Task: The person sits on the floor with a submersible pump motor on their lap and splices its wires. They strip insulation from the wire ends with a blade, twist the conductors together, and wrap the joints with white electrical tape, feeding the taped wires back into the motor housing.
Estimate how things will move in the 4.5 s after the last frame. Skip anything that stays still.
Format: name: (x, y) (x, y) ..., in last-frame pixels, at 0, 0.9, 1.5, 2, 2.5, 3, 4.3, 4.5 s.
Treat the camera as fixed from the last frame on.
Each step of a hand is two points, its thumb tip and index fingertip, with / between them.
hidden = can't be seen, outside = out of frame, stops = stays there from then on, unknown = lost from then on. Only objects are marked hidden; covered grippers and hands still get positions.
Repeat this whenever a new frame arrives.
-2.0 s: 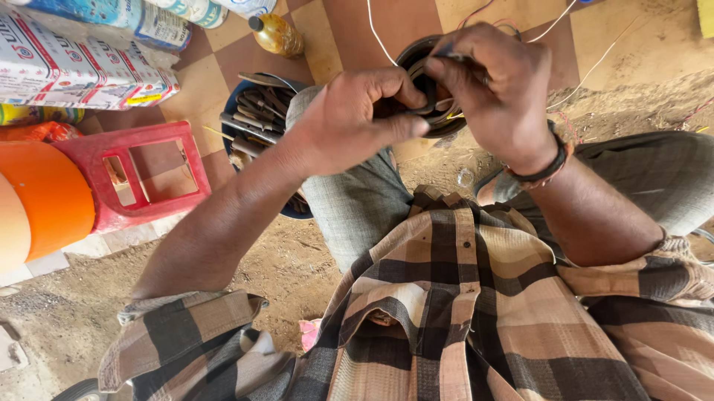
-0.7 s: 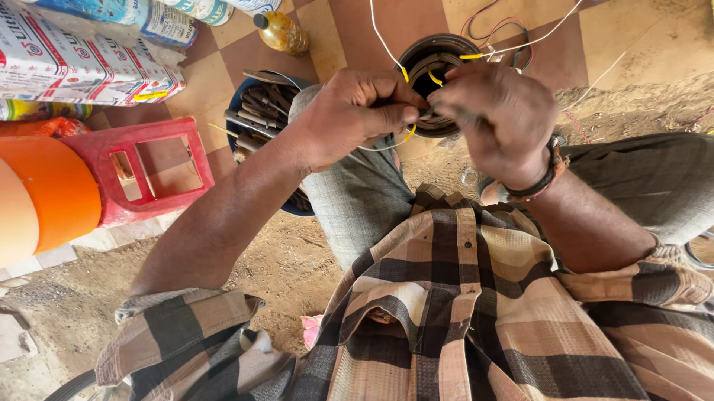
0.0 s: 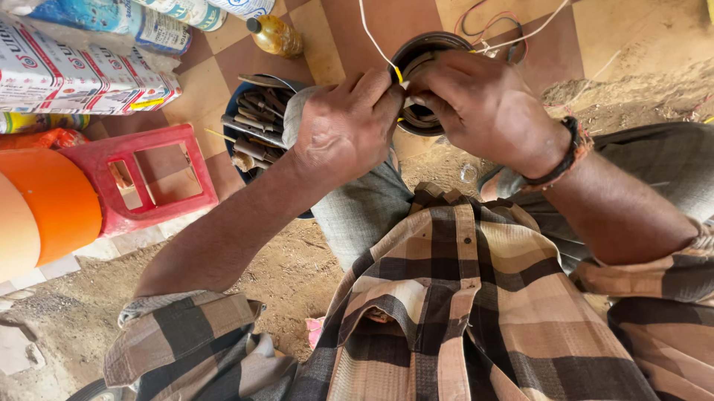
spliced motor cable with white leads: (408, 102) (418, 97) (416, 105) (421, 108) (430, 95) (417, 112) (428, 122) (425, 107)
black tape strip with pale backing: (406, 89) (422, 82) (416, 103) (425, 113) (434, 123) (443, 134) (462, 104) (423, 42)
left hand: (389, 106)/(388, 94) (412, 114)/(402, 95) (404, 109)/(401, 99) (409, 116)/(417, 115) (405, 101)/(405, 88) (408, 123)/(419, 116) (415, 134)/(423, 120) (405, 114)/(405, 97)
right hand: (427, 100)/(417, 81) (427, 63)/(429, 57) (432, 101)/(428, 87) (427, 111)/(427, 104) (405, 80)/(406, 77) (428, 108)/(419, 101) (424, 89)/(424, 84) (403, 68)/(405, 67)

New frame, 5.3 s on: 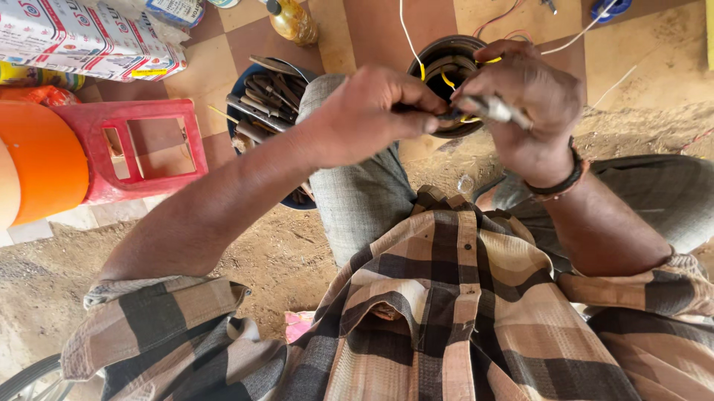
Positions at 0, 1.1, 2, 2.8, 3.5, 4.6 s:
spliced motor cable with white leads: (448, 116) (447, 122) (444, 123) (437, 125) (447, 121) (445, 124)
black tape strip with pale backing: (486, 109) (466, 68) (476, 110) (460, 155) (445, 149) (457, 60)
left hand: (431, 129)/(442, 121) (431, 138)/(431, 122) (432, 143)/(440, 127) (428, 136)/(439, 128) (429, 139)/(428, 130) (419, 120)/(435, 104)
right hand: (454, 98)/(464, 89) (455, 82)/(458, 70) (452, 103)/(458, 98) (451, 123)/(453, 113) (456, 117)/(450, 64) (467, 27)/(465, 45)

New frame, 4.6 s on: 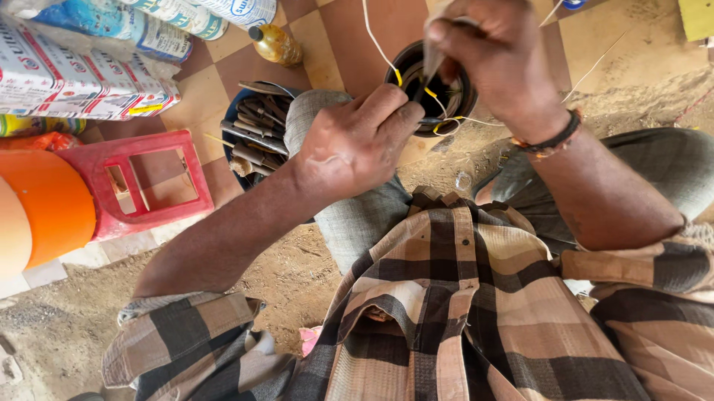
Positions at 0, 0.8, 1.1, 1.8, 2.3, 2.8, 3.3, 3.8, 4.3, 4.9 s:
spliced motor cable with white leads: (426, 123) (405, 128) (427, 122) (427, 119) (418, 129) (433, 120) (419, 135) (436, 120) (418, 134) (437, 111)
black tape strip with pale backing: (431, 61) (407, 119) (431, 100) (422, 100) hidden hidden hidden hidden hidden hidden
left hand: (401, 122)/(414, 104) (401, 136)/(415, 133) (415, 138)/(410, 125) (414, 132)/(410, 116) (414, 142)/(420, 133) (414, 126)/(411, 111) (413, 141)/(426, 131) (405, 119)/(413, 107) (410, 142)/(420, 133) (404, 117)/(408, 100)
right hand: (435, 29)/(436, 46) (424, 129)/(411, 124) (422, 80)/(425, 72) (422, 94)/(405, 65) (424, 123)/(425, 110) (417, 95)/(410, 90) (424, 136)/(420, 125) (408, 92)/(404, 96) (426, 129)/(418, 118) (412, 86)/(410, 91)

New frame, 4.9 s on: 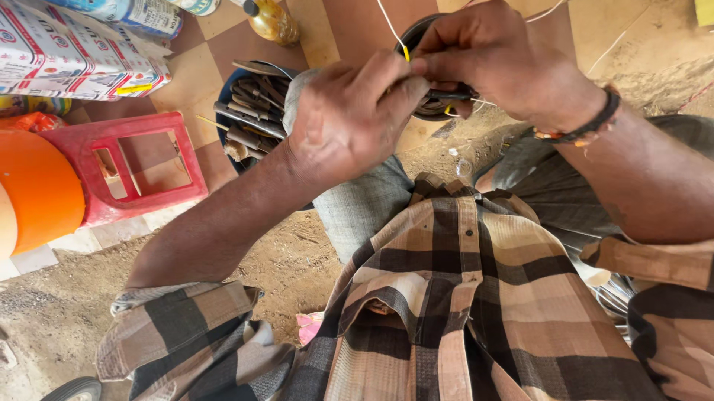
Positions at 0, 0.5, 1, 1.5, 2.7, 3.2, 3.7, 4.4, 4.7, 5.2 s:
spliced motor cable with white leads: (446, 95) (433, 108) (440, 99) (450, 97) (461, 100) (439, 103) (436, 107) (453, 95) (445, 103) (442, 104)
left hand: (412, 100)/(418, 82) (419, 118)/(416, 104) (421, 107)/(427, 95) (407, 104)/(419, 85) (425, 108)/(430, 87) (418, 123)/(409, 112) (426, 111)/(437, 105) (413, 100)/(420, 83) (417, 124)/(418, 111) (431, 113)/(432, 99)
right hand: (421, 67)/(417, 72) (446, 97)/(442, 74) (456, 68)/(463, 66) (432, 79)/(432, 76) (432, 71)/(427, 74) (447, 105)/(442, 65) (443, 99)/(449, 95) (439, 74)/(429, 76) (459, 107)/(455, 72) (457, 113)/(467, 103)

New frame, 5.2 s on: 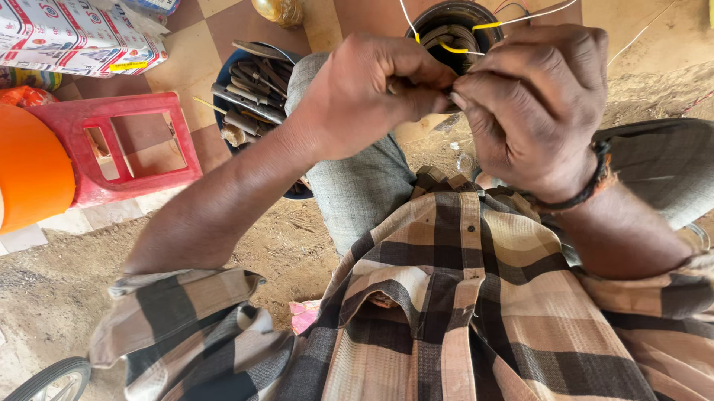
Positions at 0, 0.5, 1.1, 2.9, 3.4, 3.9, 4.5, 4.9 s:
spliced motor cable with white leads: (453, 96) (465, 90) (427, 85) hidden (354, 78) (394, 81) (434, 66) (432, 67)
white electrical tape roll: hidden hidden hidden hidden hidden outside (407, 89) (405, 102)
left hand: (441, 104)/(442, 90) (459, 102)/(443, 93) (391, 95)/(380, 86) unknown
right hand: (467, 105)/(479, 95) (542, 16)/(577, 22) (466, 79)/(464, 70) unknown

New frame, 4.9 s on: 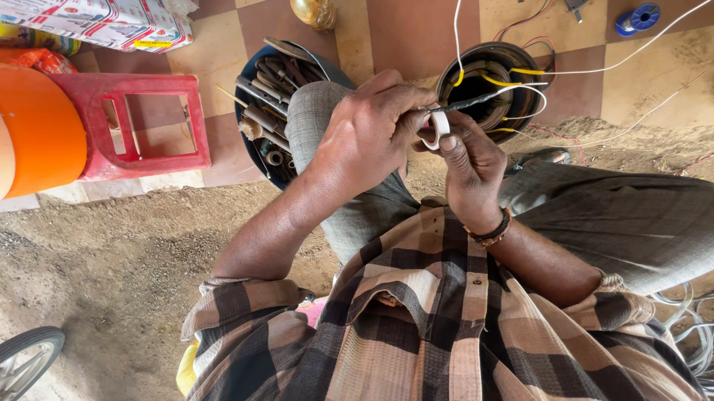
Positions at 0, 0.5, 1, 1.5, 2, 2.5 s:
spliced motor cable with white leads: (469, 102) (461, 103) (422, 108) (445, 89) (456, 105) (440, 101)
white electrical tape roll: (434, 128) (419, 137) (445, 80) (445, 115) (438, 76) (441, 111)
left hand: (421, 114)/(429, 92) (408, 116)/(421, 103) (417, 120)/(418, 109) (429, 109)/(430, 81) (456, 115)/(443, 101) (445, 99)/(428, 84)
right hand: (449, 137)/(432, 120) (410, 175)/(420, 154) (428, 112)/(447, 103) (467, 107)/(467, 87) (460, 116)/(469, 100) (467, 123)/(453, 105)

